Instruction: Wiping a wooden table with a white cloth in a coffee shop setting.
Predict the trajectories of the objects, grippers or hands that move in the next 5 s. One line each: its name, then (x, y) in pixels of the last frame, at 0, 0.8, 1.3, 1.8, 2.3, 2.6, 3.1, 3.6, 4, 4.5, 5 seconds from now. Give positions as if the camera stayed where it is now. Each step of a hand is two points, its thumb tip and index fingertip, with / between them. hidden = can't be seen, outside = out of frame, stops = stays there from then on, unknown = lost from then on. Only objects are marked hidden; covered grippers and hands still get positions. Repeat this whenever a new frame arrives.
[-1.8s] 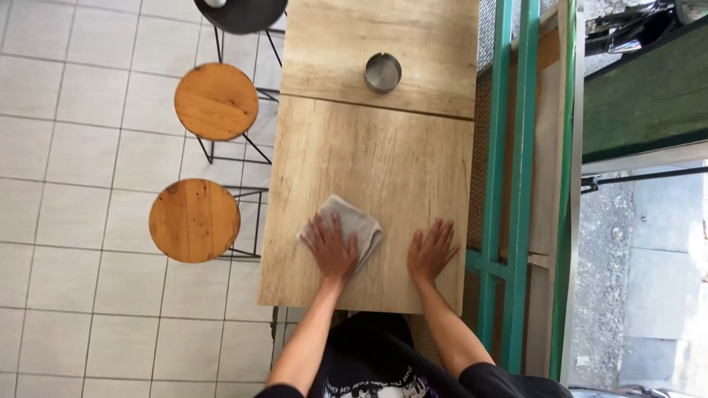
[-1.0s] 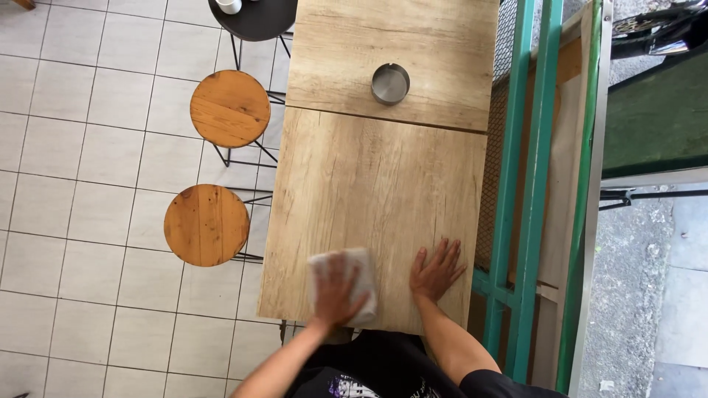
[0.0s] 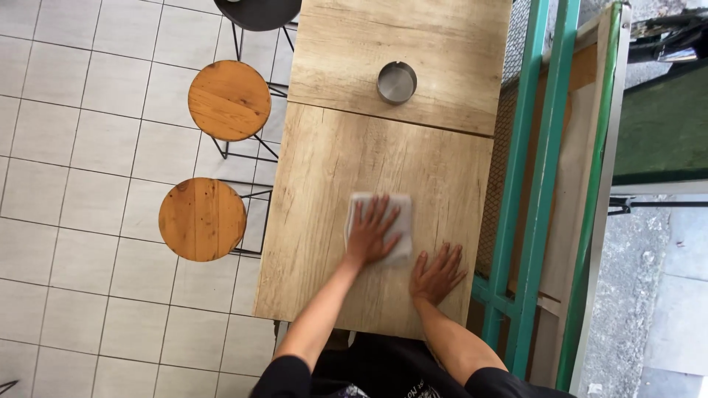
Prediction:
folded white cloth: (379, 228) (384, 207) (312, 250) (342, 175) (364, 252) (318, 186) (363, 258) (309, 277) (361, 226) (361, 291) (300, 255)
left hand: (401, 235)/(400, 207) (406, 212)/(405, 185) (336, 250)/(318, 225) (362, 176)/(349, 149) (386, 259)/(383, 232) (339, 185)/(325, 161) (387, 260)/(379, 233) (331, 270)/(308, 253) (380, 222)/(369, 198) (382, 287)/(366, 264) (320, 242)/(297, 228)

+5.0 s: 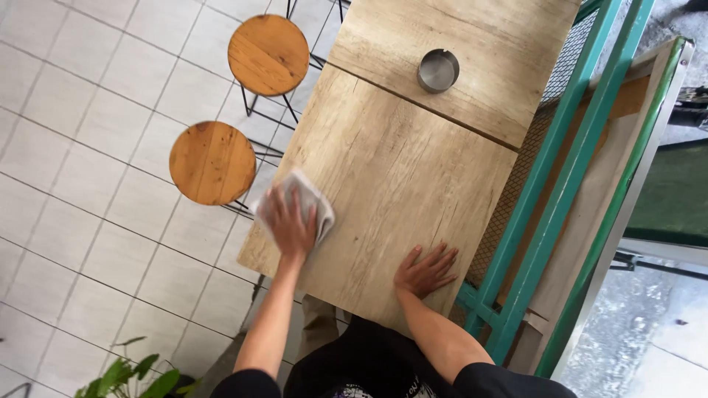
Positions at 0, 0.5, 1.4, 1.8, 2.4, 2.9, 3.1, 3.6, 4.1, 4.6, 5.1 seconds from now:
folded white cloth: (293, 211) (366, 207) (327, 194) (368, 217) (344, 237) (320, 230) (350, 229) (306, 244) (287, 202) (290, 201) (295, 212)
left hand: (316, 204)/(297, 184) (387, 210)/(381, 183) (349, 191)/(334, 168) (389, 220)/(380, 193) (366, 235)/(353, 209) (340, 225)/(318, 203) (372, 230)/(359, 205) (327, 235)/(303, 220) (305, 193)/(279, 179) (298, 186)/(274, 177) (316, 204)/(291, 188)

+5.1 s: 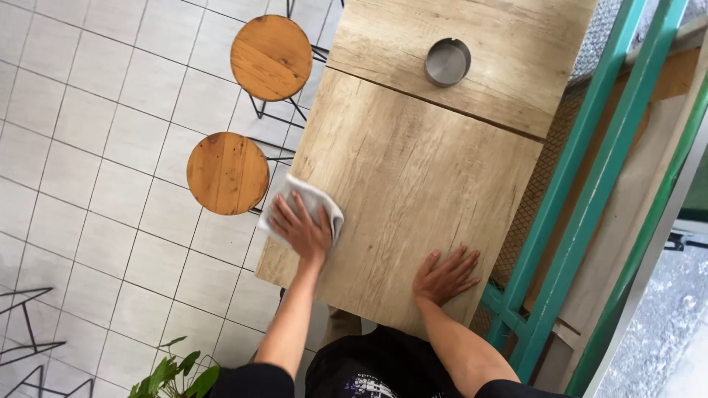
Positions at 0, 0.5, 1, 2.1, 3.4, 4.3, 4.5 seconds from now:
folded white cloth: (301, 217) (337, 227) (366, 175) (437, 176) (330, 117) (323, 153) (377, 193)
left hand: (322, 205)/(294, 191) (363, 224)/(341, 203) (390, 178)/(376, 151) (459, 189)/(463, 157) (357, 122)/(346, 95) (349, 151)/(330, 128) (405, 196)/(396, 169)

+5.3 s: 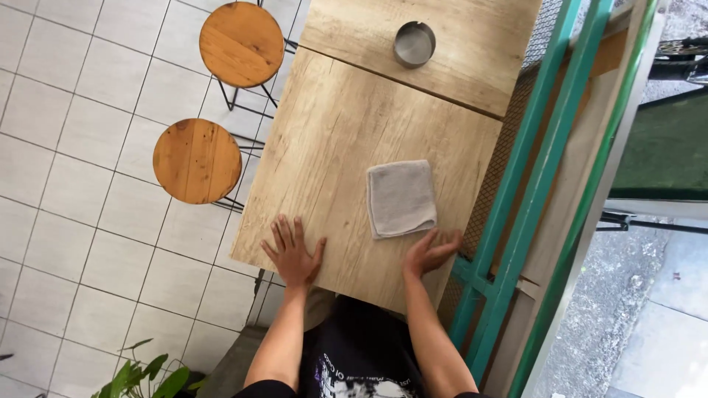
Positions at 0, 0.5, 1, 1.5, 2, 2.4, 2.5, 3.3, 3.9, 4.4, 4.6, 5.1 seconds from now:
folded white cloth: (400, 199) (330, 174) (429, 212) (399, 226) (388, 210) (397, 168) (384, 187) (394, 250) (400, 240) (402, 216) (361, 189) (286, 154)
left hand: (325, 238)/(298, 217) (310, 237)/(295, 219) (308, 238)/(296, 218) (308, 237)/(295, 217) (310, 237)/(295, 219) (307, 237)/(293, 218) stops
right hand: (435, 230)/(456, 231) (303, 176)/(310, 151) (408, 195)/(427, 178) (372, 241)/(368, 216) (361, 227)/(356, 202) (367, 172)/(377, 149) (356, 196)/(362, 172) (373, 273)/(359, 251) (382, 265)/(367, 244) (381, 212)/(396, 194) (342, 213)/(324, 193) (264, 171)/(252, 148)

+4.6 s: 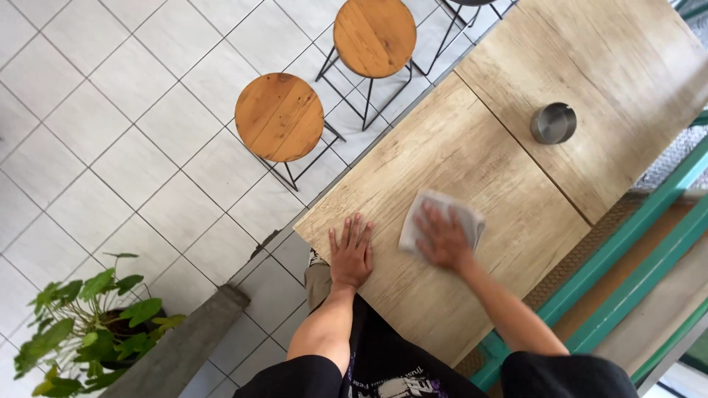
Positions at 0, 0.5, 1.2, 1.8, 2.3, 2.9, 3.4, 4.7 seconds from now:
folded white cloth: (442, 227) (392, 159) (375, 172) (337, 198) (362, 184) (435, 145) (456, 148) (491, 222)
right hand: (416, 239)/(413, 214) (367, 165)/(370, 139) (350, 172)/(355, 154) (308, 210)/(315, 202) (342, 198)/(336, 180) (409, 148)/(419, 126) (433, 140)/(448, 122) (468, 216)/(493, 203)

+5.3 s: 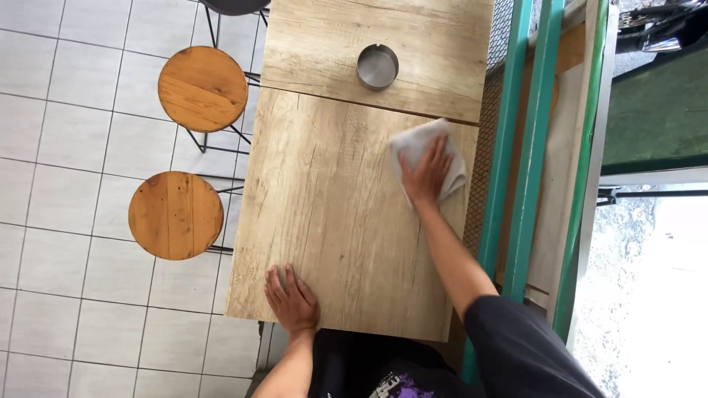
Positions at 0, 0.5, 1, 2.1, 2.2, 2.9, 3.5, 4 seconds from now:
folded white cloth: (427, 160) (443, 154) (424, 147) (318, 191) (375, 186) (266, 187) (442, 232) (261, 214)
right hand: (400, 150)/(437, 131) (415, 141)/(444, 124) (397, 132)/(430, 119) (297, 208)/(298, 176) (351, 189)/(363, 165) (246, 204)/(253, 171) (426, 214)/(454, 209) (238, 231)/(240, 194)

